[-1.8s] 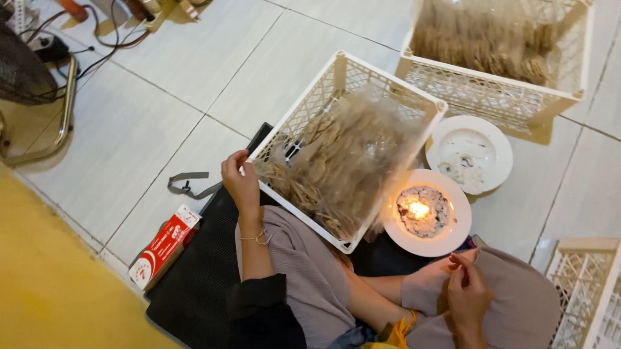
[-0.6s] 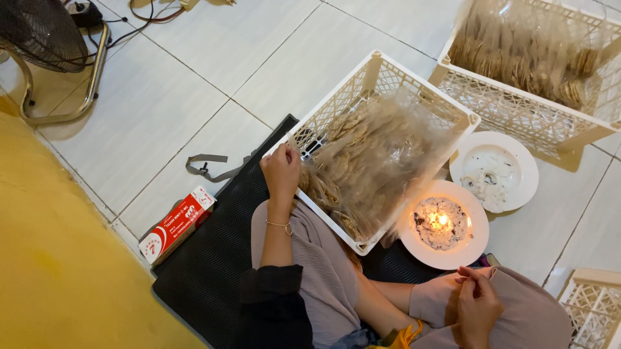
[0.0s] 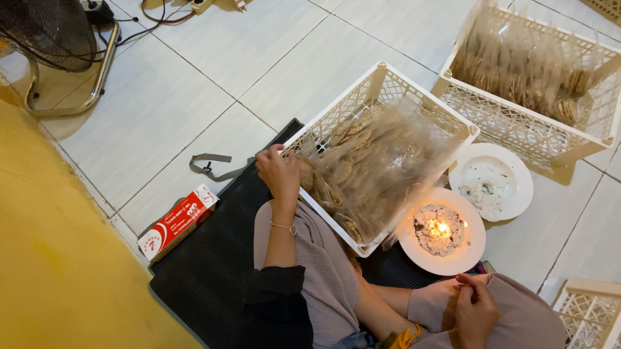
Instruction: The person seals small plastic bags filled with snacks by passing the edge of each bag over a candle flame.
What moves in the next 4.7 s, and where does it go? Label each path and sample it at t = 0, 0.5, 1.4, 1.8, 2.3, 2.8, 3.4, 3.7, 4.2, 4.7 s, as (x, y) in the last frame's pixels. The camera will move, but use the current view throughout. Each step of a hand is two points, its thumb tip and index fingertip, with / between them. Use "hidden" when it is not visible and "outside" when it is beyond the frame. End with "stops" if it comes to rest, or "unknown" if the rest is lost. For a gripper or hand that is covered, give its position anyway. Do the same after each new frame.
small clear plastic bag of brown snacks: (305, 174) (297, 177) (448, 315) (442, 300) (421, 282) (433, 296) (441, 311) (417, 297) (413, 289) (415, 290)
left hand: (293, 152)/(282, 149) (281, 151)/(285, 147) (475, 282)/(483, 285) (415, 230)/(433, 232) (397, 272)/(401, 258) (401, 276)/(405, 264) (399, 272)/(401, 262) (399, 266)/(399, 258) (399, 264)/(398, 256) (393, 263)/(394, 253)
right hand: (468, 283)/(461, 276) (469, 283)/(462, 276) (438, 301)/(460, 261) (436, 284)/(439, 274) (441, 273)/(436, 268) (420, 290)/(437, 263) (454, 274)/(456, 260) (480, 277)/(494, 261) (451, 266)/(454, 251) (423, 255)/(410, 252)

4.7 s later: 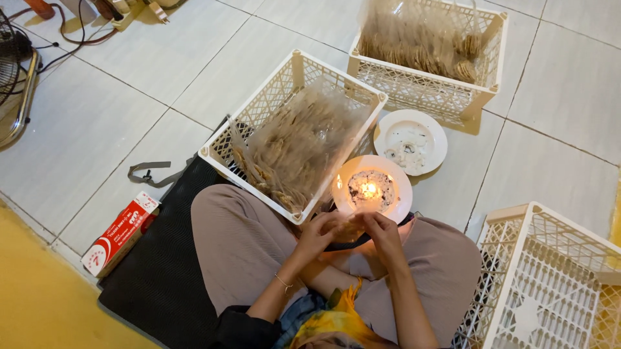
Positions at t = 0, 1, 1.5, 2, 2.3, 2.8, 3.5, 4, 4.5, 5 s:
small clear plastic bag of brown snacks: (349, 231) (352, 231) (353, 233) (347, 225) (343, 232) (345, 229) (360, 225) (364, 224) (365, 232) (366, 240)
left hand: (342, 226)/(342, 218) (337, 217)/(343, 219) (339, 219)/(343, 214) (329, 216)/(327, 206) (324, 215)/(324, 209) (331, 217)/(332, 209) (342, 218)/(343, 213) (354, 224)/(358, 213) (358, 230)/(360, 224) (364, 233)/(364, 230)
right hand: (367, 215)/(357, 216) (377, 213)/(373, 212) (380, 215)/(374, 211) (369, 229)/(368, 218) (365, 229)/(364, 220) (366, 230)/(366, 224) (379, 226)/(378, 221) (372, 225)/(372, 218) (370, 231)/(371, 222) (372, 235)/(371, 230)

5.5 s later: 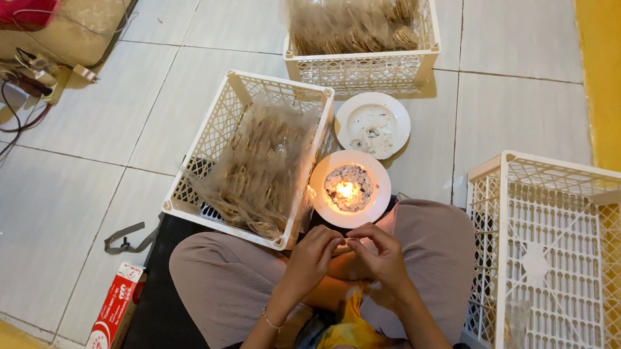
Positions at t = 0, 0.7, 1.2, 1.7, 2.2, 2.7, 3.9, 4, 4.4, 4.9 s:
small clear plastic bag of brown snacks: (343, 248) (359, 252) (380, 241) (385, 240) (379, 244) (370, 241) (359, 210) (359, 209) (357, 207) (351, 209)
left hand: (337, 241)/(338, 240) (352, 241)/(353, 237) (375, 224)/(378, 225) (379, 222)/(379, 219) (375, 228)/(375, 223) (366, 234)/(365, 232) (333, 204)/(335, 201) (331, 201)/(333, 198) (328, 197)/(330, 193) (320, 197)/(317, 202)
right hand: (350, 244)/(350, 235) (366, 238)/(361, 235) (427, 218)/(394, 219) (420, 215)/(391, 213) (386, 224)/(382, 219) (388, 226)/(380, 225) (383, 193)/(379, 190) (381, 192)/(377, 189) stops

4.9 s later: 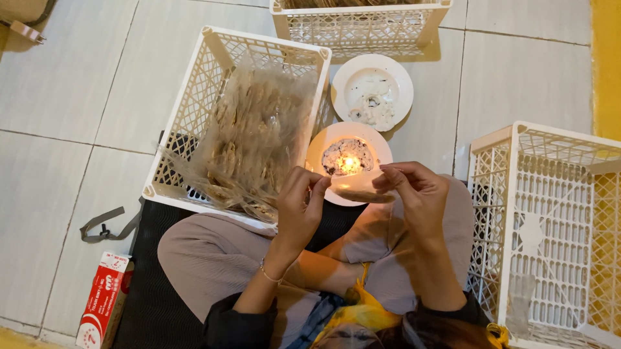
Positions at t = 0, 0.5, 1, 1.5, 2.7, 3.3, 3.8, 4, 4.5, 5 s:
small clear plastic bag of brown snacks: (361, 191) (339, 212) (346, 211) (345, 214) (344, 220) (342, 223) (342, 223) (342, 224) (342, 222) (340, 218)
left hand: (326, 179)/(323, 184) (324, 207)/(319, 192) (336, 204)/(333, 204) (335, 207)/(333, 209) (336, 212)/(333, 216) (334, 215)/(331, 218) (335, 216)/(330, 220) (336, 215)/(331, 220) (335, 216)/(332, 218) (332, 213)/(332, 215)
right hand: (390, 169)/(385, 167) (348, 197)/(342, 197) (349, 198)/(344, 198) (351, 199)/(342, 205) (344, 204)/(339, 208) (344, 213)/(342, 213) (343, 215)/(340, 215) (342, 217)/(339, 217) (342, 216)/(340, 214) (342, 206)/(338, 208)

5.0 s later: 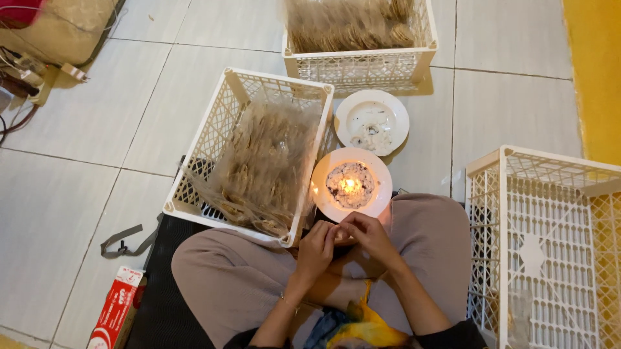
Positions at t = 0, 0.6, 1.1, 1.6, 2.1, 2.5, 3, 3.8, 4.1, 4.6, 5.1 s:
small clear plastic bag of brown snacks: (343, 238) (342, 237) (326, 244) (313, 246) (338, 236) (338, 232) (340, 233) (333, 237) (333, 238) (341, 231) (340, 228)
left hand: (335, 231)/(335, 233) (332, 231)/(330, 234) (308, 246)/(307, 246) (289, 247)/(290, 248) (329, 231)/(327, 227) (332, 228)/(330, 228) (332, 224)/(330, 229) (327, 232)/(333, 240) (330, 233)/(332, 241) (333, 229)/(329, 228) (332, 223)/(329, 224)
right hand: (344, 226)/(341, 229) (350, 222)/(348, 223) (341, 229)/(338, 230) (331, 232)/(327, 232) (341, 225)/(337, 228) (344, 225)/(342, 227) (346, 230)/(346, 225) (337, 239)/(333, 232) (337, 239)/(333, 234) (343, 226)/(343, 224) (349, 219)/(346, 218)

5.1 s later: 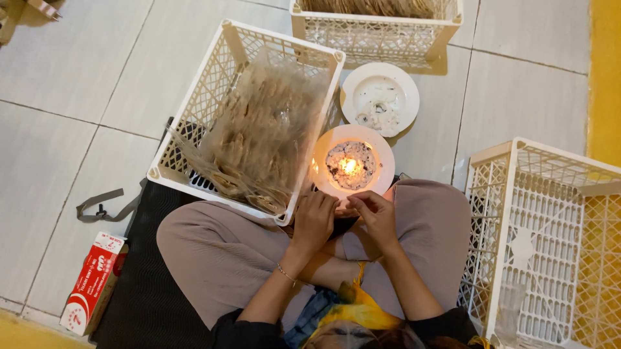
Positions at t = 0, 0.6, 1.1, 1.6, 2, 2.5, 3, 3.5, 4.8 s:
right hand: (354, 199)/(350, 198) (359, 191)/(348, 188) (346, 201)/(343, 199) (346, 202)/(343, 199) (346, 201)/(343, 199) (342, 206)/(339, 203) (344, 202)/(341, 200) (348, 200)/(344, 198) (340, 207)/(335, 207)

